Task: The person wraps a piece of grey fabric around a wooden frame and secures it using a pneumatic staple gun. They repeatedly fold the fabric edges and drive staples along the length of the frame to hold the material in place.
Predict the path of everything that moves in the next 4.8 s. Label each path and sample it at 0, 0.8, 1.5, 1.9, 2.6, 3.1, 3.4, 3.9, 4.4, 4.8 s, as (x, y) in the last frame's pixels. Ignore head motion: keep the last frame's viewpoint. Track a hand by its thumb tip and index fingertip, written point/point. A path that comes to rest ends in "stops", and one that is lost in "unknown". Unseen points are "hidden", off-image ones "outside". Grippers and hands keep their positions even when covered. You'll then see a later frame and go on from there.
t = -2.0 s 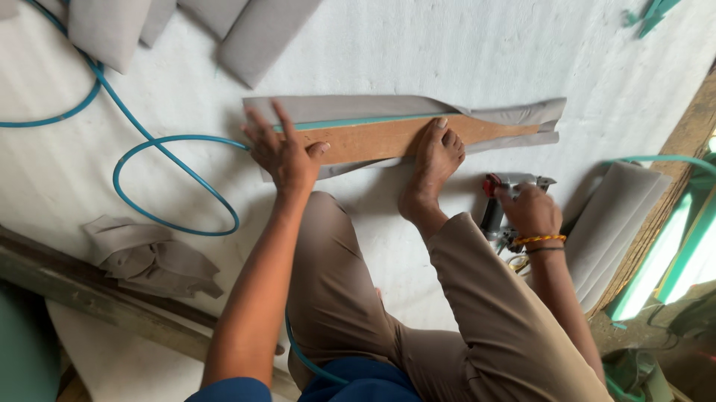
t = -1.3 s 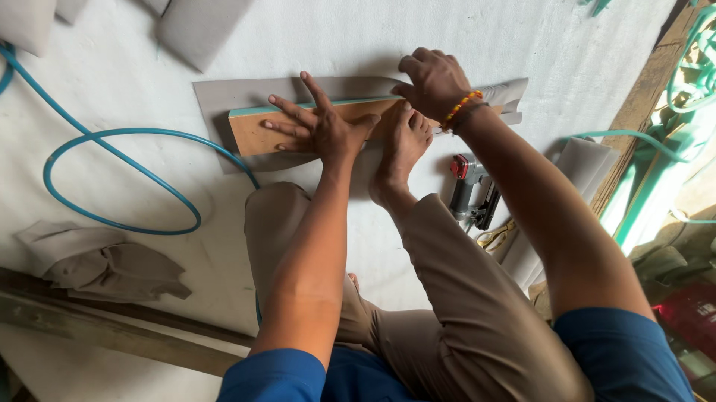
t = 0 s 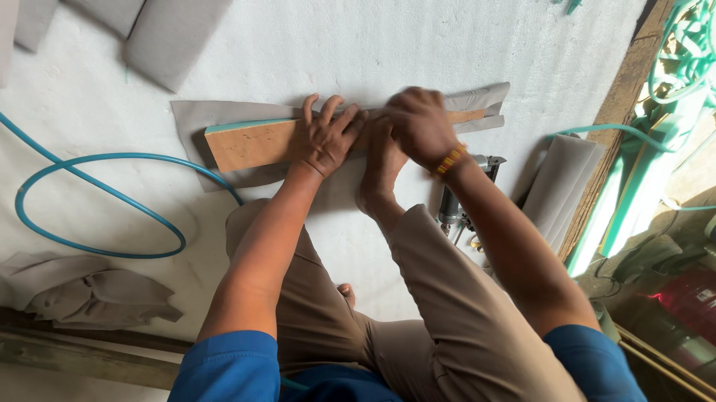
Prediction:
wooden frame wrapped in grey fabric: (352, 132) (351, 135) (349, 133) (344, 133) (345, 132) (344, 134) (343, 132) (333, 132) (325, 126) (339, 127)
pneumatic staple gun with red cap: (463, 192) (480, 193) (419, 135) (400, 128) (445, 142) (446, 193) (439, 190) (435, 196) stops
left hand: (350, 127)/(364, 116) (360, 128)/(364, 120) (357, 126)/(361, 120) (357, 127)/(363, 118) (356, 132)/(367, 119) (362, 127)/(362, 106) (359, 122)/(360, 99) (297, 142)/(228, 142) (298, 134)/(228, 131) (279, 131)/(228, 125)
right hand: (398, 127)/(386, 120) (410, 146)/(407, 147) (417, 168)/(430, 159) (399, 157)/(412, 151) (439, 172)/(450, 158) (377, 128)/(369, 126) (356, 142)/(356, 124) (372, 117)/(382, 118) (265, 109)/(263, 103) (268, 127)/(266, 120)

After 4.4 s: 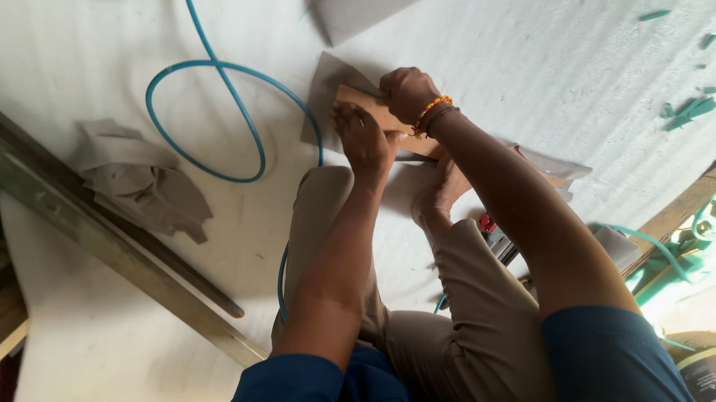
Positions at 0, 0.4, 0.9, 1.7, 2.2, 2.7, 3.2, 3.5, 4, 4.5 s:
wooden frame wrapped in grey fabric: (425, 140) (439, 146) (441, 150) (430, 138) (421, 136) (423, 144) (424, 150) (423, 141) (425, 133) (446, 136)
pneumatic staple gun with red cap: (496, 237) (496, 237) (496, 237) (499, 231) (516, 142) (424, 120) (418, 122) (520, 75) (571, 94) (575, 87)
left hand: (402, 136)/(348, 106) (385, 126)/(351, 102) (391, 132)/(374, 99) (406, 138)/(367, 97) (410, 135)/(372, 94) (414, 142)/(378, 98) (415, 137)/(389, 98) (415, 140)/(383, 99) (358, 143)/(365, 129) (370, 156)/(371, 156)
right hand: (383, 103)/(383, 97) (381, 119)/(384, 112) (397, 142)/(388, 127) (457, 170)/(471, 161) (520, 185)/(522, 163) (437, 116)/(431, 109) (435, 119)/(435, 114) (538, 102)/(543, 74) (509, 116)/(517, 99) (382, 131)/(367, 117)

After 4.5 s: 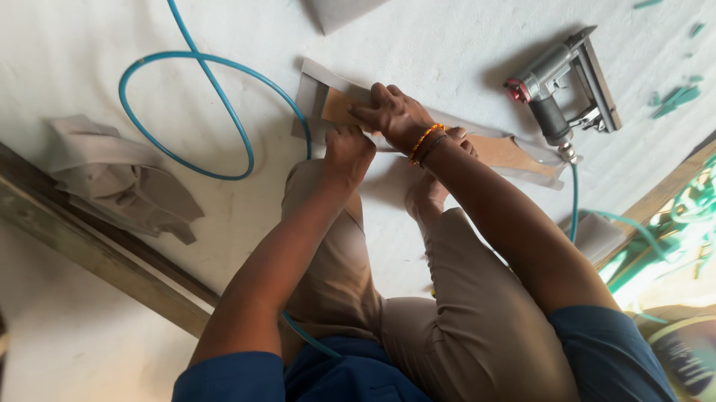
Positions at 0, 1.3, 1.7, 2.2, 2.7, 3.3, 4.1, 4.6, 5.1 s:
wooden frame wrapped in grey fabric: (431, 134) (415, 141) (391, 127) (388, 124) (425, 144) (441, 150) (426, 156) (432, 149) (431, 146)
pneumatic staple gun with red cap: (559, 89) (552, 117) (389, 161) (388, 154) (549, 233) (499, 248) (489, 259) (489, 259) (495, 250)
left hand: (354, 152)/(355, 151) (355, 119)/(352, 107) (355, 110)/(351, 107) (353, 109)/(354, 104) (405, 136)/(414, 118) (433, 137)/(443, 126) (493, 160)/(492, 163) (493, 178)/(510, 156) (487, 189)/(508, 159)
right hand: (366, 126)/(350, 111) (558, 145)/(570, 146) (405, 163)/(409, 156) (415, 155)/(417, 143) (484, 174)/(492, 176) (452, 161)/(461, 151) (515, 163)/(514, 162) (505, 179)/(513, 159) (474, 256)/(486, 257)

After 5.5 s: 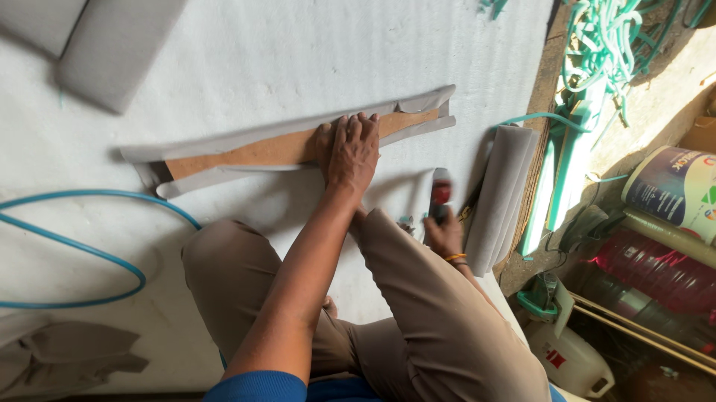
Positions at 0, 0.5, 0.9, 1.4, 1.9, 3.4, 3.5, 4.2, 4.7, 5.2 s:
wooden frame wrapped in grey fabric: (300, 146) (296, 148) (297, 148) (301, 144) (291, 146) (237, 27) (278, 76) (303, 108) (322, 115) (325, 115)
pneumatic staple gun with red cap: (440, 199) (414, 131) (416, 140) (413, 203) (392, 202) (401, 202) stops
left hand: (376, 151)/(373, 113) (368, 140)/(369, 116) (374, 132)/(370, 111) (366, 150)/(364, 142) (366, 153)/(365, 147) (311, 59)/(284, 43) (318, 92)/(292, 76) (276, 118)/(255, 64) (282, 120)/(273, 100) (309, 109)/(300, 83)
right hand: (426, 216)/(435, 209) (407, 153)/(411, 151) (410, 167)/(415, 160) (386, 180)/(400, 173) (396, 184)/(403, 181) (312, 50)/outside (319, 67)/(321, 18) (335, 107)/(336, 94) (340, 108)/(341, 94) (337, 108)/(333, 89)

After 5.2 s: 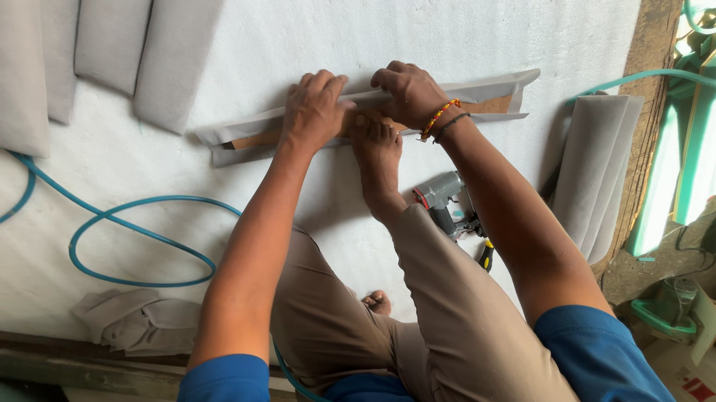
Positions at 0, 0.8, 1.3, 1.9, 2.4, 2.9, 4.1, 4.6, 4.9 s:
wooden frame wrapped in grey fabric: (369, 114) (371, 114) (367, 111) (370, 111) (365, 110) (350, 109) (309, 115) stops
pneumatic staple gun with red cap: (450, 203) (450, 203) (450, 203) (446, 185) (463, 188) (416, 121) (435, 221) (506, 207) (570, 194)
left hand: (352, 110)/(344, 85) (343, 92)/(346, 104) (354, 111)/(355, 113) (359, 118)/(366, 105) (363, 121)/(369, 104) (365, 118)/(370, 109) (167, 290)/(141, 308) (185, 274)/(157, 291) (154, 261)/(123, 272)
right hand: (381, 105)/(376, 86) (381, 89)/(384, 93) (378, 116)/(378, 107) (378, 145)/(373, 131) (385, 150)/(391, 127) (414, 152)/(423, 133) (345, 124)/(353, 112) (340, 120)/(350, 117) (380, 106)/(394, 103)

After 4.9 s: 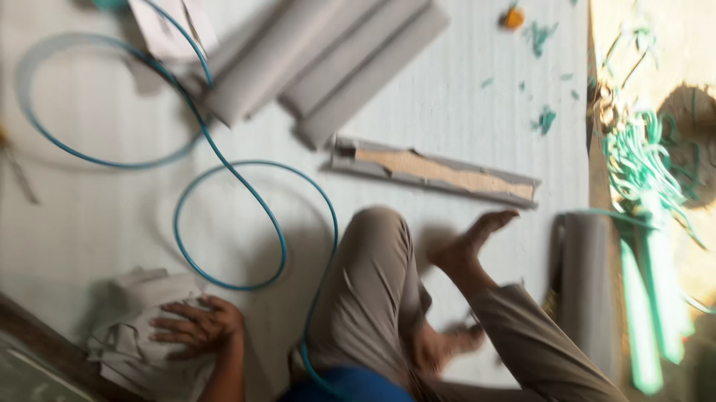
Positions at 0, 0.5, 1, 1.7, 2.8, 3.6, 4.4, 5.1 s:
wooden frame wrapped in grey fabric: (434, 173) (434, 173) (483, 68) (510, 75) (583, 93) (565, 146) (651, 193) (659, 202)
pneumatic staple gun with red cap: (614, 220) (715, 181) (527, 184) (534, 179) (578, 233) (530, 212) (656, 273) (656, 273)
left hand: (207, 299)/(169, 310) (232, 70)/(200, 41) (443, 86)/(446, 43) (459, 69)/(478, 45) (503, 197)/(501, 152) (476, 235)/(489, 198) outside outside
right hand: (475, 164)/(479, 166) outside/(710, 196) (541, 185)/(530, 187) (522, 175)/(525, 179) (557, 238)/(574, 233) (517, 189)/(519, 186) (708, 177)/(698, 125) outside

